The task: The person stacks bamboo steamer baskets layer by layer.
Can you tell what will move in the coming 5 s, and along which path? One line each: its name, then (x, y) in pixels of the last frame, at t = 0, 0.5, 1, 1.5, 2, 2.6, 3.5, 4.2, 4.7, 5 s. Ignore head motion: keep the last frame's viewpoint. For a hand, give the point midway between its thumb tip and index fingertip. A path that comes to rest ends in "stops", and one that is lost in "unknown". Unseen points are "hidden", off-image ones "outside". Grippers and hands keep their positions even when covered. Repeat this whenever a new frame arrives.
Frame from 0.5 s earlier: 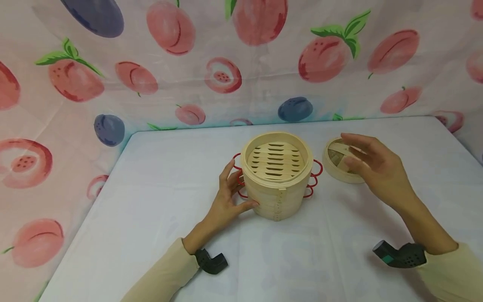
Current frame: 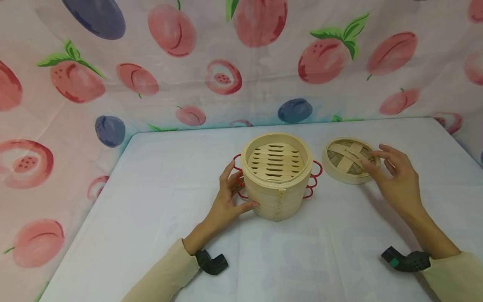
round woven bamboo steamer lid: (351, 159) (351, 159) (350, 159) (350, 159) (351, 160) (352, 156) (346, 140) (332, 136) (320, 140) (313, 141)
right hand: (367, 160) (366, 169) (362, 174) (362, 175) (364, 177) (365, 171) (366, 156) (358, 152) (347, 155) (340, 156)

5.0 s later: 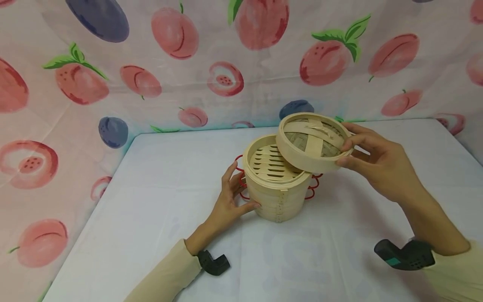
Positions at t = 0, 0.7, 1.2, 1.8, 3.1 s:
round woven bamboo steamer lid: (315, 142) (297, 145) (287, 148) (280, 150) (278, 153)
right hand: (341, 157) (323, 159) (314, 160) (309, 163) (307, 167)

